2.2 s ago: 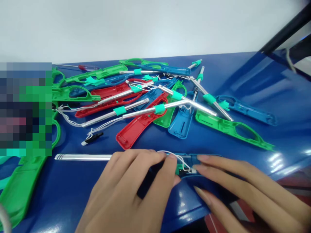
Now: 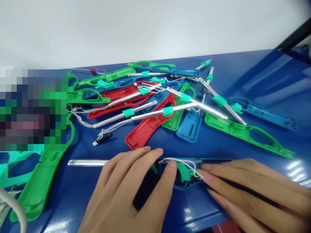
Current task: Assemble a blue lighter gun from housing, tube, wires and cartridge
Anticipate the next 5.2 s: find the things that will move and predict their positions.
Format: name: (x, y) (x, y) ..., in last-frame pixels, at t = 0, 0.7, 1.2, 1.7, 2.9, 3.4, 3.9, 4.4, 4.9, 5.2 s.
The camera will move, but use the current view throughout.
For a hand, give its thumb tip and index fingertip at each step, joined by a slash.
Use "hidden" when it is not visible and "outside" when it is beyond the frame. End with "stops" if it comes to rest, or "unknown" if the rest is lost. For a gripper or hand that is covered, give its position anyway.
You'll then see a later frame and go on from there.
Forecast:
blue lighter housing half: (193, 172) (194, 171) (191, 179) (189, 182) (188, 180) (188, 179) stops
metal tube with teal collar and white wires: (101, 163) (112, 163) (113, 168) (110, 170) (104, 181) (104, 180) (104, 181) (106, 180) (106, 181) (104, 182)
left hand: (152, 181)/(171, 167) (188, 187)/(188, 164) (166, 181)/(177, 165) (172, 185)/(177, 167) (170, 186)/(170, 161) (168, 181)/(173, 166) (166, 181)/(172, 167) (163, 183)/(169, 170) (166, 182)/(170, 173) (166, 182)/(170, 167)
right hand: (241, 189)/(202, 182) (231, 197)/(199, 194) (207, 178)/(198, 170) (202, 168)/(189, 168) (187, 162)/(183, 166) (194, 164)/(184, 167) (192, 162)/(181, 167) (197, 167)/(177, 171) (207, 187)/(179, 167) (204, 184)/(182, 168)

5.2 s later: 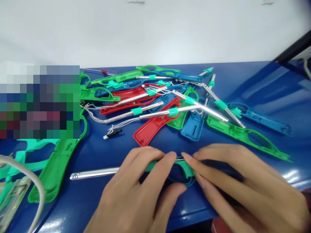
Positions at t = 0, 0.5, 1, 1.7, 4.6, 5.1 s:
blue lighter housing half: (191, 171) (193, 169) (196, 169) (198, 167) (184, 158) (184, 158)
metal tube with teal collar and white wires: (115, 171) (115, 171) (118, 169) (117, 167) (111, 182) (111, 182)
left hand: (171, 173)/(175, 161) (177, 173)/(181, 157) (165, 177)/(188, 158) (172, 178)/(191, 160) outside/(1, 175) unknown
right hand: (205, 179)/(186, 162) (207, 179)/(195, 161) (215, 179)/(201, 167) (220, 174)/(212, 171) unknown

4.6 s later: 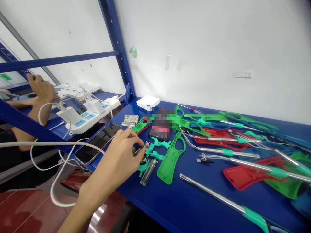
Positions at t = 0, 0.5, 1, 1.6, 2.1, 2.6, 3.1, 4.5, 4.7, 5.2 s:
clear gas cartridge: (142, 149) (126, 122) (98, 127) (103, 132) (106, 132) (177, 161) (272, 201) (293, 212) (293, 212) (288, 215)
small pink plastic piece: hidden hidden hidden hidden (128, 124) (187, 126) hidden outside outside outside
left hand: (144, 145)/(143, 148) (129, 126)/(125, 117) (103, 128)/(94, 114) (104, 135)/(97, 122) (108, 135)/(104, 121) (178, 160)/(187, 151) (281, 200)/(300, 190) (282, 207)/outside (284, 209)/outside (281, 213)/(298, 232)

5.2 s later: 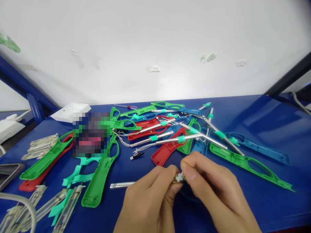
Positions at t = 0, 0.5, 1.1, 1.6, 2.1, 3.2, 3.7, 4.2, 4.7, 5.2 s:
blue lighter housing half: (192, 195) (192, 195) (192, 195) (192, 195) (192, 195) (212, 184) (207, 185) (208, 185) (209, 185) (218, 181)
metal tube with teal collar and white wires: (128, 184) (128, 184) (128, 184) (128, 184) (128, 184) (141, 181) (137, 182) (137, 181) (140, 182) (144, 181)
clear gas cartridge: (177, 178) (178, 178) (171, 177) (167, 181) (168, 178) (225, 179) (222, 178) (220, 178) (218, 178) (243, 167)
small pink plastic piece: (182, 173) (181, 173) (181, 172) (177, 172) (177, 167) (210, 175) (207, 176) (205, 177) (204, 177) (226, 160)
left hand: (174, 180)/(181, 189) (163, 182)/(178, 178) (170, 181)/(179, 172) (171, 181)/(181, 174) (170, 178)/(177, 166) (187, 173)/(197, 185) (196, 168)/(200, 179) (198, 166)/(203, 180) (199, 164)/(204, 176) (203, 173)/(202, 182)
right hand: (185, 162)/(186, 192) (181, 161)/(188, 190) (195, 155)/(200, 182) (175, 163)/(180, 175) (196, 156)/(192, 163) (269, 207)/(243, 178) (257, 192)/(224, 173) unknown

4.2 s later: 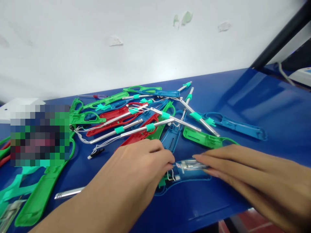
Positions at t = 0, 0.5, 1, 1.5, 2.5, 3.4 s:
blue lighter housing half: (174, 177) (173, 178) (185, 172) (193, 171) (193, 178) (191, 179)
metal tube with teal collar and white wires: (79, 191) (77, 194) (89, 188) (96, 195) (82, 201) (94, 180)
clear gas cartridge: (190, 166) (189, 166) (214, 151) (209, 154) (199, 162) (205, 158)
small pink plastic piece: (176, 166) (175, 166) (199, 145) (193, 150) (182, 159) (188, 143)
left hand: (164, 158)/(171, 171) (164, 155)/(172, 167) (169, 165)/(170, 174) (183, 175)/(181, 179) (164, 172)/(172, 187) (163, 174)/(172, 180)

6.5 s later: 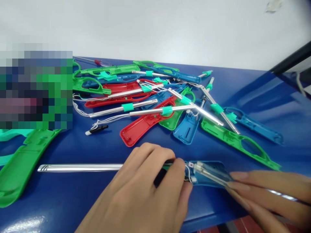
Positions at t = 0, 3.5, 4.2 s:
blue lighter housing half: (192, 173) (197, 172) (187, 170)
metal tube with teal collar and white wires: (104, 168) (89, 172) (94, 175)
left hand: (185, 171)/(181, 176) (176, 166)/(178, 180) (174, 170)/(184, 146)

